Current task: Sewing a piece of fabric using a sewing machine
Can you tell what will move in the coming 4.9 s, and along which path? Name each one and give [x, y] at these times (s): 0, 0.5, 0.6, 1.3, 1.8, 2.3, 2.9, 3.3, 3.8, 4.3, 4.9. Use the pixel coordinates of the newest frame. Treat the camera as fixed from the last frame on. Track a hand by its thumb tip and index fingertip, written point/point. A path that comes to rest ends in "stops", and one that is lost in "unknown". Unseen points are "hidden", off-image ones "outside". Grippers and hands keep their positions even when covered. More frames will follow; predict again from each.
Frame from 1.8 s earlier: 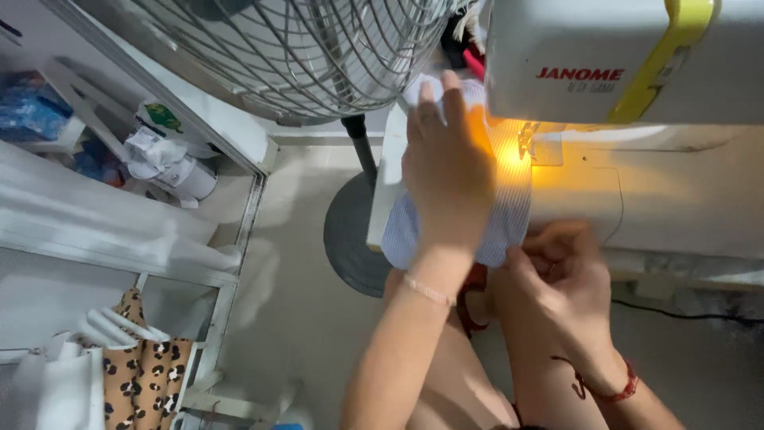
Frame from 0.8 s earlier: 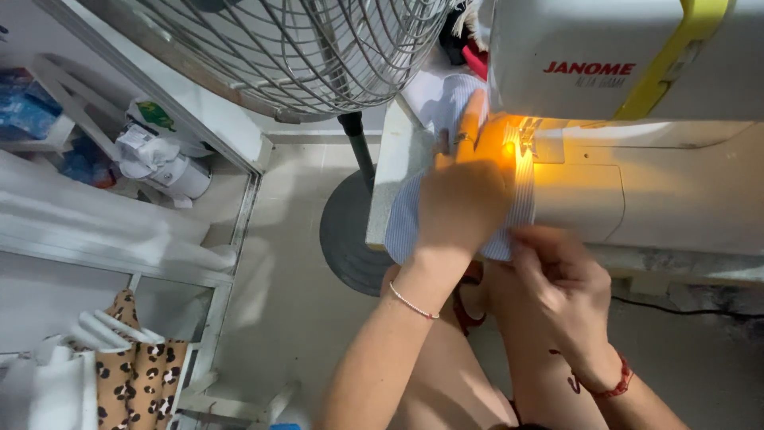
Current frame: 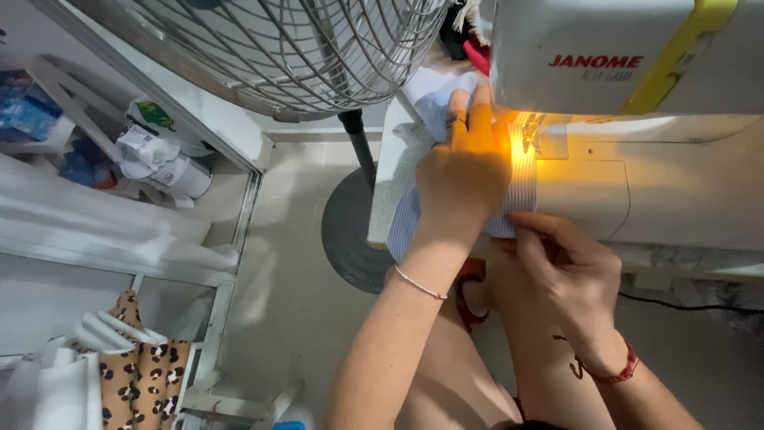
blue and white striped fabric piece: [495, 182] [494, 177] [494, 174] [464, 167] [473, 163] [486, 156] [496, 147] [494, 146] [483, 140] [480, 147] [475, 137]
left hand: [484, 141]/[486, 105] [488, 128]/[466, 96] [485, 124]/[462, 97] [507, 145]/[515, 115] [494, 147]/[508, 123] [483, 153]/[491, 110] [476, 134]/[476, 85] [464, 137]/[470, 87] [506, 167]/[502, 167] [483, 150]/[486, 129] [496, 154]/[490, 161]
right hand: [526, 229]/[519, 219] [520, 224]/[518, 211] [521, 226]/[522, 211] [527, 217]/[519, 206] [525, 215]/[515, 201] [537, 218]/[517, 198] [536, 208]/[517, 186] [528, 216]/[516, 178] [560, 198]/[555, 169] [531, 163]/[559, 167] [544, 159]/[549, 158]

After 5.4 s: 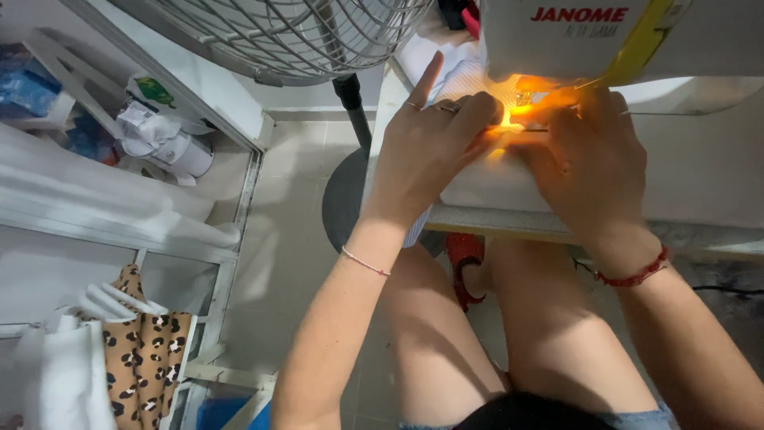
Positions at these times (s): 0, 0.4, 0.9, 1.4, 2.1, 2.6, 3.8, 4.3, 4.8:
blue and white striped fabric piece: [461, 102] [475, 108] [464, 99] [467, 101] [465, 108] [462, 113] [466, 122] [463, 124] [443, 160]
left hand: [478, 113]/[479, 122] [442, 133]/[479, 142] [485, 118]/[498, 89] [479, 108]/[489, 95] [471, 126]/[477, 66] [475, 127]/[474, 61] [471, 120]/[498, 87] [474, 130]/[474, 117] [481, 131]/[498, 110]
right hand: [522, 136]/[548, 124] [521, 147]/[528, 142] [534, 159]/[517, 137] [506, 196]/[507, 141] [489, 212]/[503, 142] [506, 181]/[512, 134] [502, 180]/[513, 135] [508, 171]/[517, 138] [504, 175]/[508, 146]

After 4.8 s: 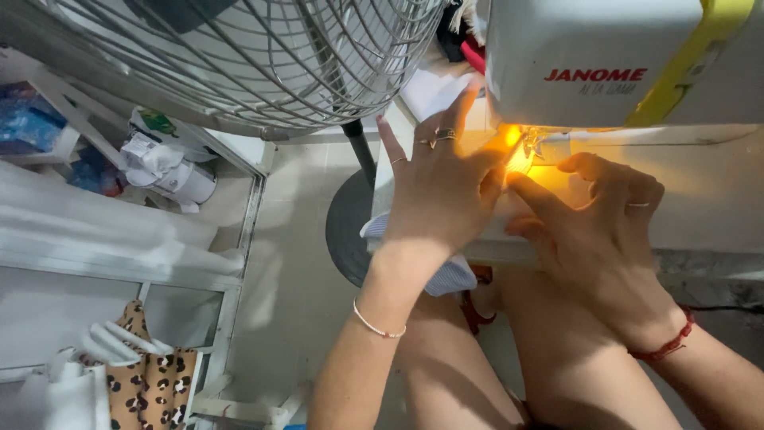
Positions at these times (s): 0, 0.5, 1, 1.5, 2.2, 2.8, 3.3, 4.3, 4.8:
blue and white striped fabric piece: [454, 203] [470, 197] [487, 198] [495, 220] [507, 243] [515, 249] [517, 247] [513, 238] [510, 226]
left hand: [492, 175]/[508, 152] [496, 182]/[496, 174] [516, 193]/[495, 155] [500, 275]/[448, 267] [509, 325]/[501, 297] [514, 186]/[512, 205] [516, 181]/[511, 188] [513, 161]/[509, 121] [489, 152]/[496, 106]
right hand: [518, 217]/[520, 189] [520, 220]/[527, 191] [530, 223]/[541, 196] [550, 233]/[535, 213] [543, 263]/[534, 245] [540, 272]/[537, 205] [540, 265]/[542, 195] [547, 238]/[539, 193] [547, 233]/[539, 191]

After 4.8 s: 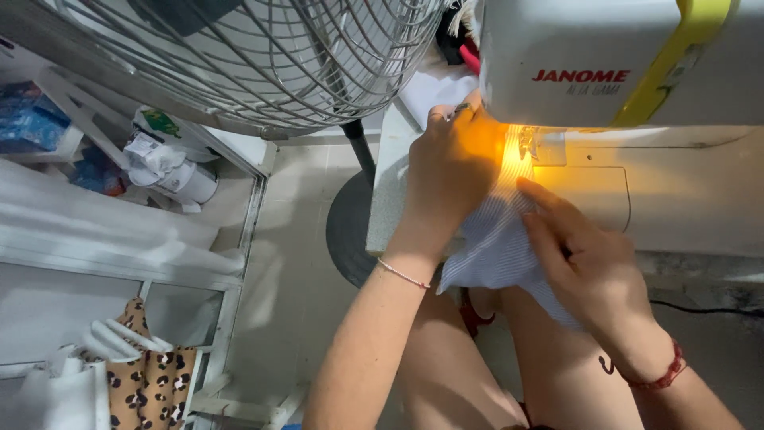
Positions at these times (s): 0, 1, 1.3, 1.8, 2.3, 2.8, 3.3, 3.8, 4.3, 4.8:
blue and white striped fabric piece: [499, 221] [497, 199] [494, 197] [510, 201] [517, 225] [522, 231] [538, 225] [532, 212] [536, 209] [536, 206]
left hand: [479, 149]/[486, 105] [484, 108]/[482, 116] [487, 103]/[485, 108] [520, 283]/[434, 233] [544, 303]/[549, 277] [560, 277]/[569, 261] [646, 317]/[642, 318] [528, 218]/[503, 173] [527, 215]/[510, 165] [513, 184]/[507, 133]
right hand: [534, 227]/[527, 187] [533, 215]/[528, 178] [534, 215]/[526, 177] [559, 266]/[560, 239] [565, 287]/[577, 267] [618, 269]/[603, 280] [611, 232]/[606, 213] [616, 243]/[573, 194] [607, 240]/[557, 210] [577, 216]/[551, 201]

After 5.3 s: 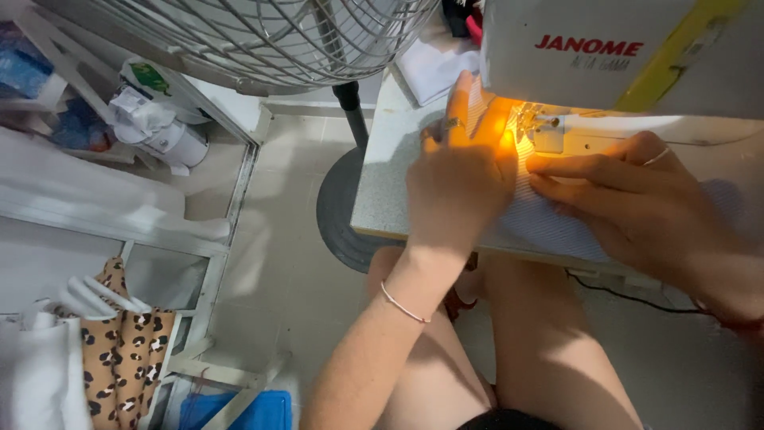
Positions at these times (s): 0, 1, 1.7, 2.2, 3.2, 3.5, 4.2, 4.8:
blue and white striped fabric piece: [518, 185] [498, 177] [488, 164] [483, 155] [486, 153] [482, 146] [510, 162] [517, 169]
left hand: [494, 152]/[503, 100] [480, 109]/[491, 112] [492, 104]/[500, 76] [483, 91]/[488, 83] [501, 79]/[496, 22] [496, 70]/[487, 65] [515, 149]/[510, 101] [529, 160]/[500, 98]
right hand: [570, 190]/[537, 177] [541, 202]/[524, 173] [529, 198]/[522, 164] [528, 195]/[516, 160] [533, 201]/[517, 162] [530, 199]/[512, 166] [580, 242]/[614, 201] [566, 263]/[566, 255]

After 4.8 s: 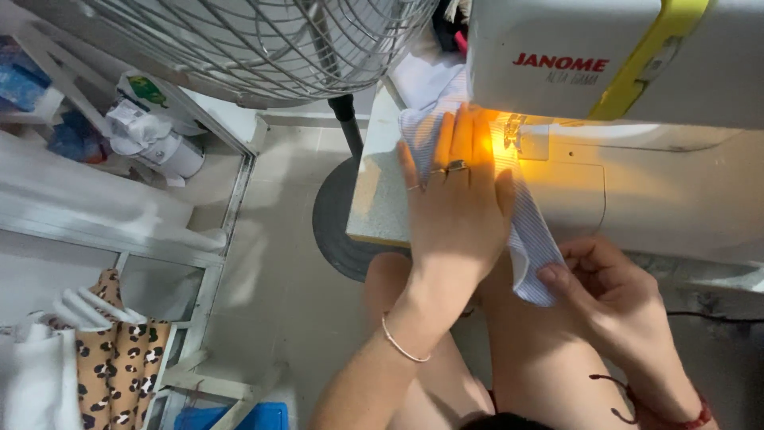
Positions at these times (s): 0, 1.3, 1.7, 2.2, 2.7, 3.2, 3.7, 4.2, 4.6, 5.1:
blue and white striped fabric piece: [495, 179] [479, 163] [476, 155] [489, 162] [492, 171] [486, 171] [480, 171] [480, 170] [482, 168] [480, 163]
left hand: [506, 171]/[476, 113] [478, 225]/[519, 180] [463, 233]/[525, 179] [484, 156]/[465, 151] [471, 150]/[486, 118] [468, 134]/[482, 122] [467, 122]/[468, 116] [464, 119]/[473, 109] [476, 100]/[481, 59] [479, 90]/[488, 57]
right hand: [545, 268]/[545, 260] [586, 288]/[560, 252] [537, 195]/[519, 168] [531, 185]/[519, 178] [529, 181]/[529, 194] [520, 187]/[513, 188] [516, 197]/[509, 185] [519, 194]/[509, 184] [518, 189]/[508, 182] [516, 186]/[505, 180]

